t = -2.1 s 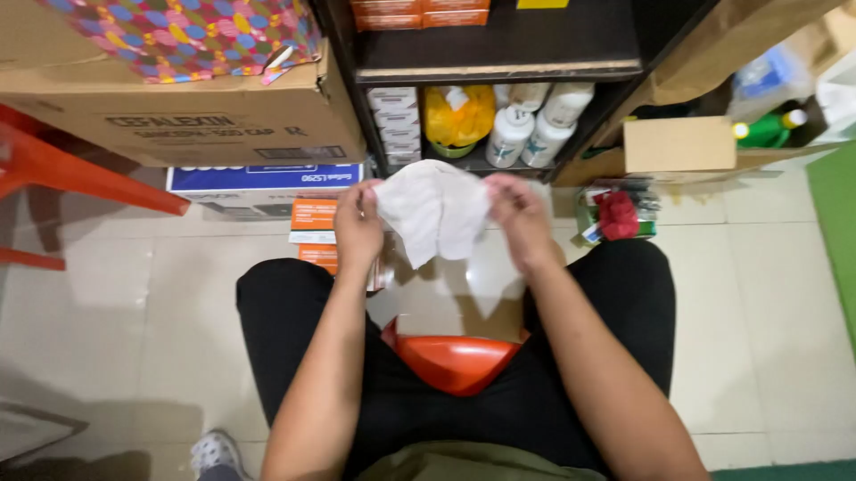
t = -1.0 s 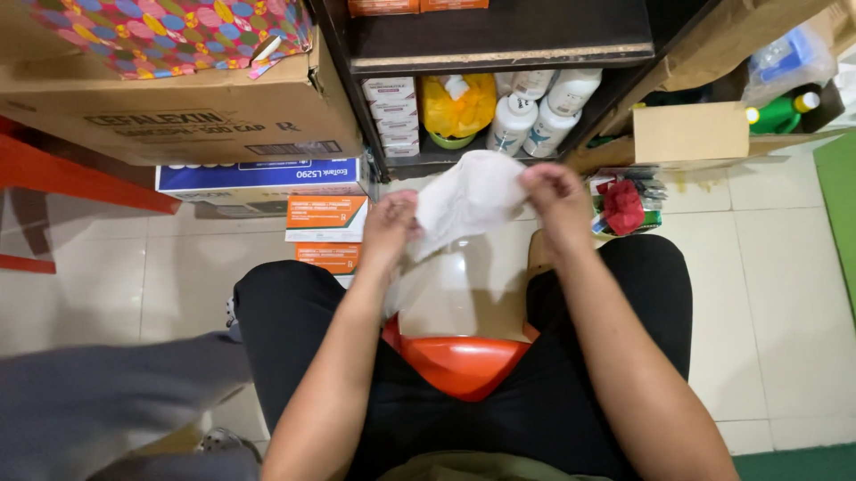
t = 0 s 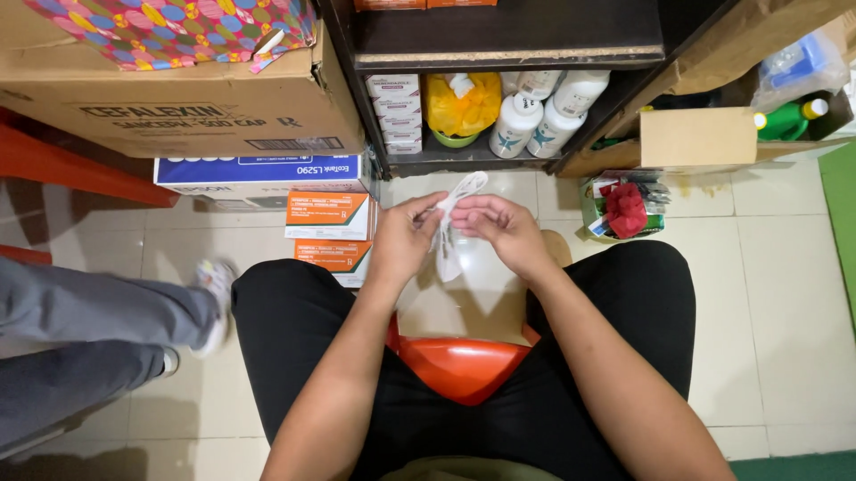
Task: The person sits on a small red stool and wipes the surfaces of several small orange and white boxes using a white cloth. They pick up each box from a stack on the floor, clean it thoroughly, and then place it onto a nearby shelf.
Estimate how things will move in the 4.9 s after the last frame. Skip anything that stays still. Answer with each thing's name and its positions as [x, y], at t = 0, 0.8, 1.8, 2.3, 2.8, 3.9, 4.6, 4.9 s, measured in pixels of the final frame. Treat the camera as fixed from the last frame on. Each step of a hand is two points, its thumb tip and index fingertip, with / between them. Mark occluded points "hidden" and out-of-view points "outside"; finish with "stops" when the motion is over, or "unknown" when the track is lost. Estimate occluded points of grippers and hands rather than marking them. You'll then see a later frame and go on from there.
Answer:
white striped cloth: [452, 222] [444, 212] [438, 227] [435, 224] [437, 224] [421, 236] [429, 232] [446, 211]
left hand: [440, 215]/[445, 193] [429, 213]/[438, 190] [420, 212]/[431, 189] [418, 213]/[431, 195] [418, 211]/[432, 196] [398, 210]/[423, 196] [400, 201]/[410, 195] [410, 208]/[421, 195]
right hand: [469, 214]/[461, 199] [466, 213]/[454, 198] [449, 256]/[442, 241] [462, 244]/[460, 252] [454, 250]/[443, 242] [441, 235]/[438, 240] [447, 235]/[464, 229] [463, 210]/[475, 175]

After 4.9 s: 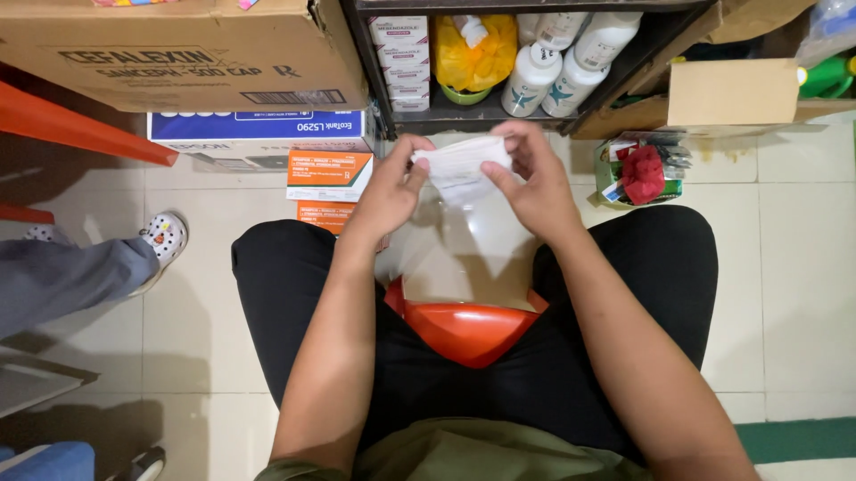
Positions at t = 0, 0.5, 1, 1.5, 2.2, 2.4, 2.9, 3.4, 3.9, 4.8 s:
white striped cloth: [461, 170] [462, 199] [439, 154] [447, 159] [468, 184] [496, 192] [496, 208] [536, 189] [487, 172] [460, 162]
left hand: [423, 165]/[435, 151] [446, 149]/[460, 154] [356, 113]/[387, 107] [372, 116]/[392, 109] [437, 153]/[449, 146] [496, 160]/[498, 149] [565, 258]/[561, 192] [462, 175]/[416, 174] [441, 152]/[444, 145] [447, 179]/[440, 138]
right hand: [480, 168]/[495, 130] [462, 188]/[475, 160] [511, 144]/[502, 135] [525, 146]/[515, 138] [500, 174]/[496, 161] [525, 143]/[503, 161] [503, 141]/[477, 162] [526, 129]/[484, 150] [552, 123]/[488, 142] [476, 180]/[482, 147]

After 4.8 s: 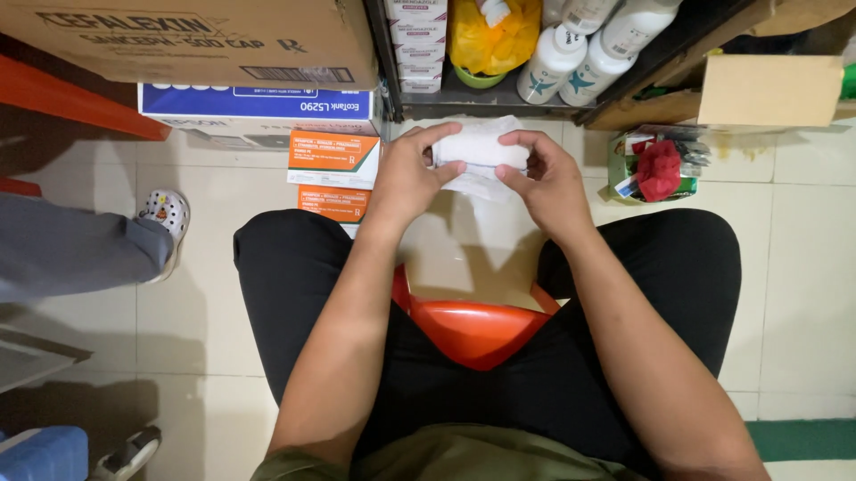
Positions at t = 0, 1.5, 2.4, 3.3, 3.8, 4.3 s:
white striped cloth: [479, 155] [520, 139] [531, 149] [496, 184] [548, 107] [450, 196]
orange and white box: [333, 159] [333, 159] [323, 170] [322, 170] [422, 147] [431, 136]
left hand: [463, 172]/[458, 128] [504, 149]/[486, 117] [355, 184]/[325, 189] [323, 170]/[320, 196] [414, 148]/[402, 136] [381, 120]/[434, 134]
right hand: [495, 174]/[503, 139] [599, 140]/[523, 111] [547, 138]/[534, 135] [520, 145]/[494, 159] [540, 135]/[543, 118] [436, 232]/[423, 176]

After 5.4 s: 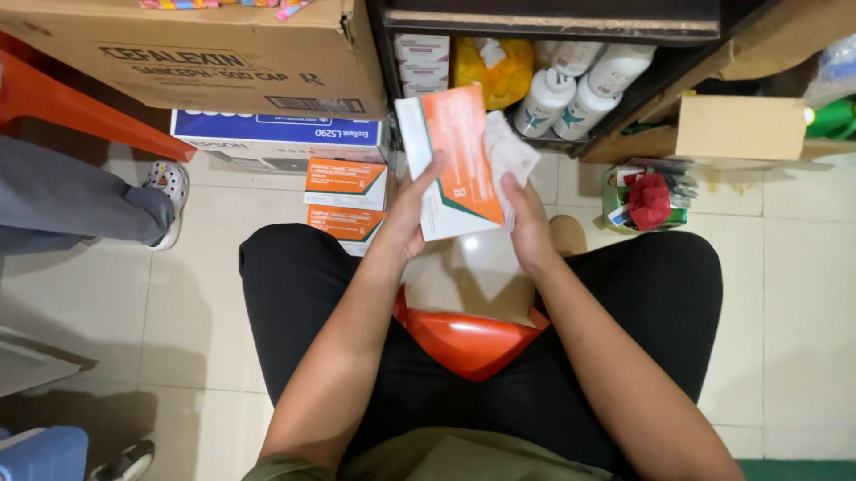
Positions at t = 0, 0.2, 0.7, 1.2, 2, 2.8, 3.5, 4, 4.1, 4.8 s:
white striped cloth: [510, 154] [488, 162] [495, 152] [490, 180] [488, 175] [442, 209] [543, 151] [517, 149] [512, 156] [713, 7]
orange and white box: [451, 163] [454, 171] [470, 217] [459, 196] [428, 166] [443, 180] [449, 172] [461, 195] [458, 194] [504, 173]
left hand: [437, 155]/[437, 157] [454, 167]/[400, 137] [467, 173]/[487, 181] [416, 179]/[462, 176] [399, 136]/[419, 144] [420, 178]/[417, 166] [421, 154]/[420, 157] [476, 204]/[494, 171] [474, 203]/[490, 180] [484, 204]/[522, 196]
right hand: [507, 181]/[502, 160] [483, 210]/[478, 192] [489, 179]/[491, 161] [467, 211]/[482, 161] [497, 205]/[479, 199] [428, 254]/[412, 197] [558, 145]/[539, 153] [518, 172]/[508, 141] [502, 185]/[532, 135] [681, 31]/outside

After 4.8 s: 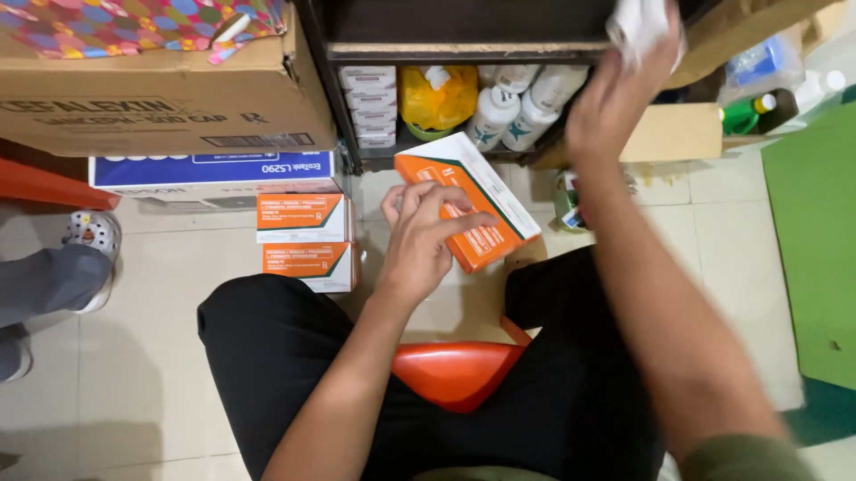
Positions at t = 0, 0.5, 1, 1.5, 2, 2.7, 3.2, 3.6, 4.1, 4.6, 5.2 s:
white striped cloth: [643, 29] outside outside outside outside outside outside outside outside outside [580, 143]
orange and white box: [468, 202] [446, 202] [412, 233] outside outside hidden hidden hidden hidden hidden hidden
orange and white box: [308, 265] [308, 265] [308, 265] [308, 265] [308, 265] [308, 265] [271, 292] [294, 285] [366, 254] [467, 148] [432, 150]
left hand: [452, 235]/[490, 224] [387, 187]/[389, 183] [363, 171]/[402, 160] [409, 186]/[431, 168] [421, 190]/[441, 170] [412, 205]/[415, 195] [298, 270]/[262, 269] [282, 283]/[248, 282] [327, 241]/[316, 252] [444, 203]/[453, 195] [451, 213]/[425, 167]
right hand: [616, 50]/[666, 7] [544, 154]/[501, 148] [509, 257]/[480, 218] [602, 28]/outside outside outside [354, 339]/[352, 308] [308, 318]/[323, 293] [405, 235]/[406, 247] [583, 34]/outside [621, 141]/[588, 119]

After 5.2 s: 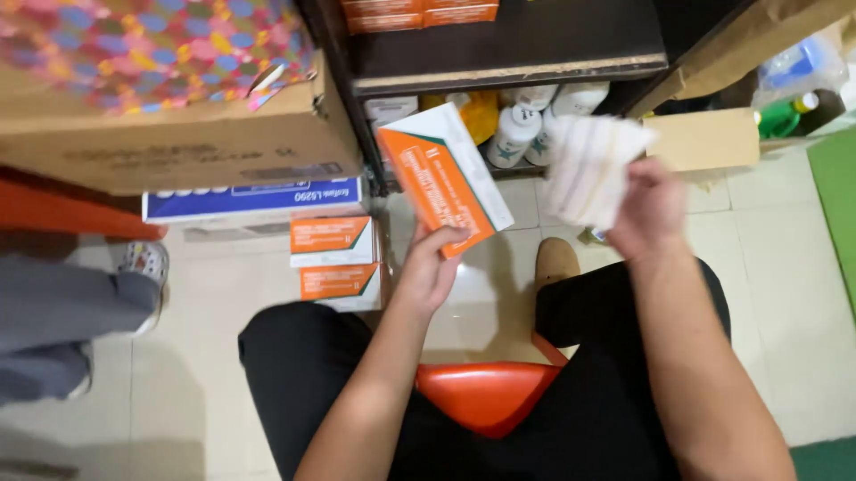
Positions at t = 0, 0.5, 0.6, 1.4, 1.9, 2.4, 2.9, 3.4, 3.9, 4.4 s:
white striped cloth: [594, 170] [438, 220] [448, 234] [465, 241] [461, 234] [441, 240] [480, 203] [457, 202] [490, 189] [493, 190]
orange and white box: [445, 179] [444, 216] [422, 204] [480, 209] [436, 210] [435, 208] [465, 233] [462, 231] [458, 230] [399, 208]
left hand: [467, 238]/[441, 192] [402, 208]/[438, 201] [375, 201]/[419, 189] [427, 218]/[451, 204] [379, 200]/[422, 192] [415, 203]/[391, 183] [451, 230]/[448, 206] [423, 238]/[442, 235] [413, 210]/[445, 202] [342, 189]/[383, 179]
right hand: [638, 165]/[604, 143] [445, 261]/[432, 227] [454, 265]/[435, 236] [461, 278]/[443, 239] [469, 260]/[445, 237] [451, 270]/[433, 236] [486, 236]/[485, 203] [461, 240]/[464, 184] [488, 222]/[505, 182] [487, 226]/[508, 190]

